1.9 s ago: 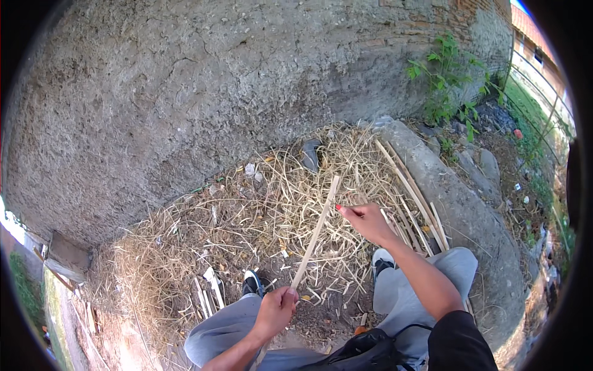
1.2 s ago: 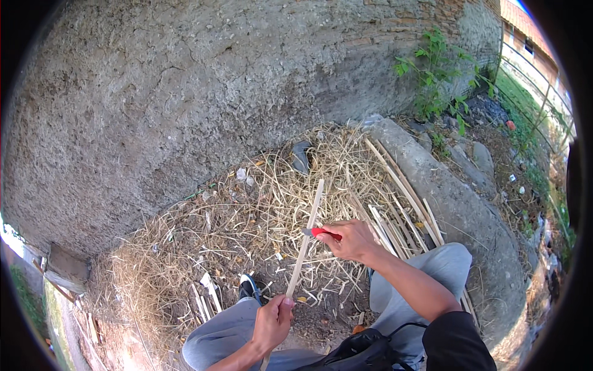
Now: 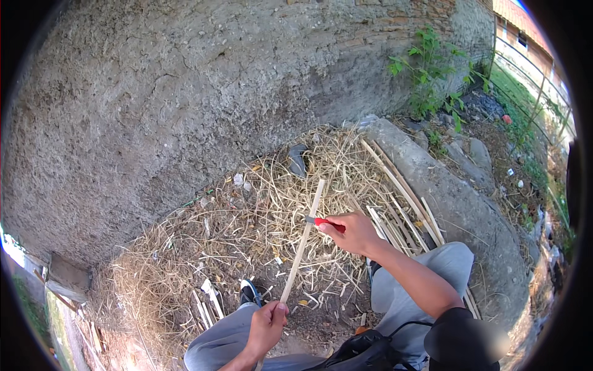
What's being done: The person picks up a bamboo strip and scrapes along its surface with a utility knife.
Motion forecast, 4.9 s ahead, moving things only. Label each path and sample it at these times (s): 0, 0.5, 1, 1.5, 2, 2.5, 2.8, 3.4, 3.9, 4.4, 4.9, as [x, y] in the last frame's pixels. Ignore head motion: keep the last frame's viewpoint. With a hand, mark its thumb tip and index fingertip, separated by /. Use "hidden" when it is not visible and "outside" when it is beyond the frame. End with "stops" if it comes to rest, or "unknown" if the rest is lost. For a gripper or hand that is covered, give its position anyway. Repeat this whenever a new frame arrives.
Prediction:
long thin bamboo strip: [296, 266] [297, 272] [280, 263] [295, 263] [310, 269] [288, 267] [295, 269] [292, 270] [290, 270] [292, 270] [326, 277]
red utility knife: [326, 224] [326, 223] [356, 188] [334, 207] [361, 192] [333, 207] [333, 212] [377, 182] [326, 223] [325, 223] [362, 189]
left hand: [282, 305]/[286, 313] [285, 307]/[289, 316] [269, 306]/[274, 316] [281, 304]/[285, 313] [287, 317]/[291, 322] [272, 312]/[276, 322] [278, 314]/[281, 322] [273, 319]/[276, 324] [274, 314]/[277, 323] [277, 315]/[279, 321] [292, 336]/[291, 338]
right hand: [322, 227]/[325, 222] [321, 227]/[324, 221] [356, 190]/[360, 205] [331, 211]/[334, 205] [359, 194]/[364, 197] [330, 212]/[332, 207] [329, 215]/[331, 210] [372, 185]/[375, 188] [323, 229]/[326, 221] [322, 230]/[326, 222] [360, 190]/[367, 197]

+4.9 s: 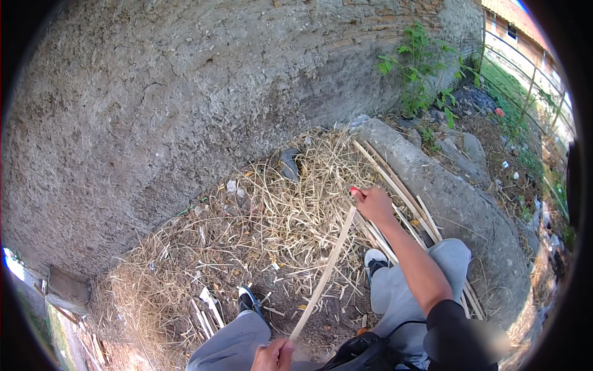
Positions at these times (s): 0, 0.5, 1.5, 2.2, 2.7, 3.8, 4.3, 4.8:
long thin bamboo strip: [322, 282] [283, 271] [299, 260] [285, 263] [273, 273] [261, 278] [268, 276] [277, 280]
red utility knife: [355, 192] [331, 214] [330, 201] [307, 202] [326, 188] [336, 172] [306, 209] [308, 211]
left hand: [291, 342]/[290, 345] [270, 322]/[277, 330] [300, 271]/[306, 269] [284, 272]/[291, 282] [272, 280]/[279, 292] [260, 285]/[268, 299] [266, 281]/[274, 295] [273, 284]/[280, 298]
right hand: [352, 193]/[360, 200] [331, 207]/[324, 222] [326, 206]/[331, 204] [306, 211]/[315, 202] [326, 192]/[331, 193] [339, 173]/[346, 182] [303, 214]/[307, 209] [305, 215]/[309, 209]

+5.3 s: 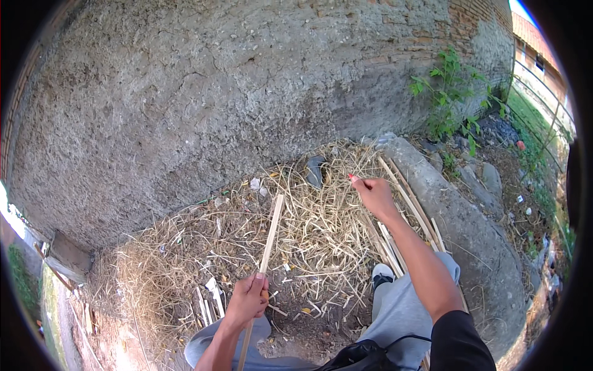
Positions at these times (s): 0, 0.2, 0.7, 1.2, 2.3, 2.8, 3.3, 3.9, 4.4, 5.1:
long thin bamboo strip: [262, 270] [276, 267] [289, 267] [293, 268] [297, 268] [302, 268] [307, 266] [308, 274] [305, 283] [299, 297]
red utility knife: [355, 180] [329, 203] [325, 215] [330, 215] [340, 192] [356, 195] [356, 188] [359, 192] [363, 194] [356, 206]
left hand: [261, 273]/[266, 288] [272, 271]/[276, 286] [285, 269]/[283, 284] [290, 272]/[289, 289] [290, 270]/[289, 285] [295, 270]/[294, 286] [298, 270]/[298, 285] [304, 267]/[306, 283] [308, 263]/[311, 280] [256, 292]/[267, 298]
right hand: [355, 180]/[354, 191] [330, 205]/[331, 206] [320, 221]/[324, 214] [329, 218]/[332, 211] [343, 192]/[338, 203] [342, 193]/[337, 192] [340, 190]/[339, 191] [345, 186]/[340, 189] [351, 183]/[342, 191] [338, 201]/[336, 208]

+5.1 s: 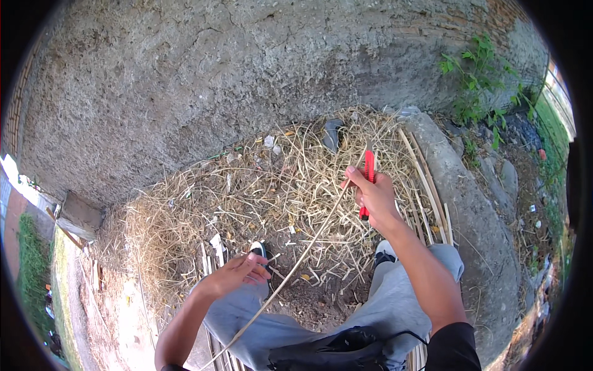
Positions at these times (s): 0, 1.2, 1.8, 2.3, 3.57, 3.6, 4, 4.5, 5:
long thin bamboo strip: [296, 266] [319, 208] [304, 209] [298, 200] [303, 211] [303, 212] [302, 213] [324, 228] [334, 228]
red utility knife: [369, 178] [358, 185] [361, 172] [347, 167] [321, 208] [321, 208] [321, 207] [383, 159] [409, 141]
left hand: [254, 255]/[266, 263] [317, 213]/[323, 219] [285, 242]/[295, 245] [291, 206]/[303, 217] [296, 223]/[306, 233] [297, 223]/[306, 234] [296, 226]/[303, 238] [304, 251]/[309, 261] [303, 265]/[307, 276]
right hand: [350, 169]/[348, 177] [338, 179]/[333, 186] [347, 165]/[339, 171] [347, 168]/[348, 163] [321, 213]/[328, 208] [321, 213]/[329, 208] [320, 212]/[327, 206] [381, 158]/[385, 158] [406, 143]/[411, 146]

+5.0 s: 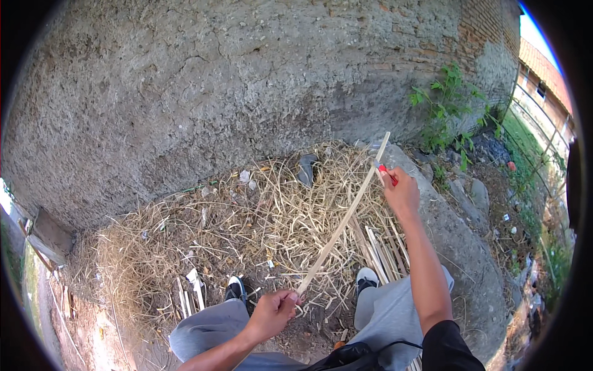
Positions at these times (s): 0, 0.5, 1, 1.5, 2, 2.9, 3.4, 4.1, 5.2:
long thin bamboo strip: [322, 258] [328, 260] [296, 259] [289, 251] [292, 255] [287, 250] [299, 245] [303, 251] [304, 235]
red utility knife: [385, 173] [402, 168] [343, 209] [308, 249] [306, 251] [360, 193] [316, 240] [321, 224] [316, 243]
left hand: [295, 295]/[298, 305] [289, 310]/[291, 319] [274, 297]/[279, 305] [280, 270]/[287, 275] [287, 271]/[290, 277] [280, 273]/[283, 279] [295, 263]/[301, 268] [299, 267]/[302, 278] [291, 266]/[296, 279]
right hand: [383, 174]/[388, 177] [400, 171]/[404, 174] [342, 213]/[347, 213] [306, 253]/[313, 250] [308, 257]/[315, 254] [358, 195]/[363, 198] [325, 242]/[327, 238] [331, 225]/[331, 227] [324, 242]/[325, 244]

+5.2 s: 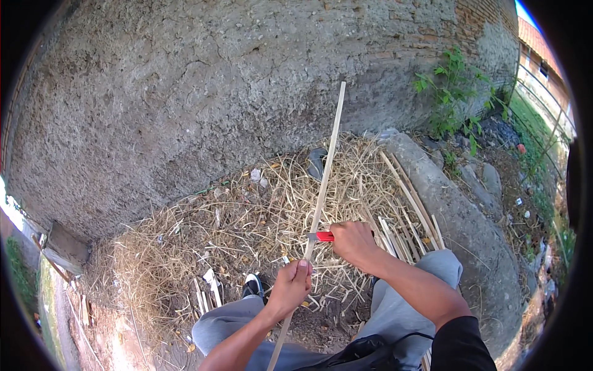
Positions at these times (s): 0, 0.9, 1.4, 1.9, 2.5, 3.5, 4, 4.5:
long thin bamboo strip: [314, 229] [322, 248] [302, 243] [302, 244] [324, 255] [327, 252] [297, 236] [312, 240]
red utility knife: [327, 237] [349, 191] [340, 206] [317, 234] [349, 190] [360, 180] [358, 194] [362, 189]
left hand: [303, 260]/[309, 274] [311, 276]/[314, 289] [293, 267]/[297, 281] [298, 266]/[302, 279] [308, 294]/[310, 308] [308, 297]/[308, 310] [283, 273]/[288, 287] [293, 273]/[296, 290]
right hand: [335, 235]/[336, 237] [357, 197]/[356, 201] [339, 220]/[344, 221] [327, 232]/[328, 234] [354, 195]/[354, 198] [366, 190]/[367, 191] [340, 180]/[336, 190] [338, 182]/[337, 187]

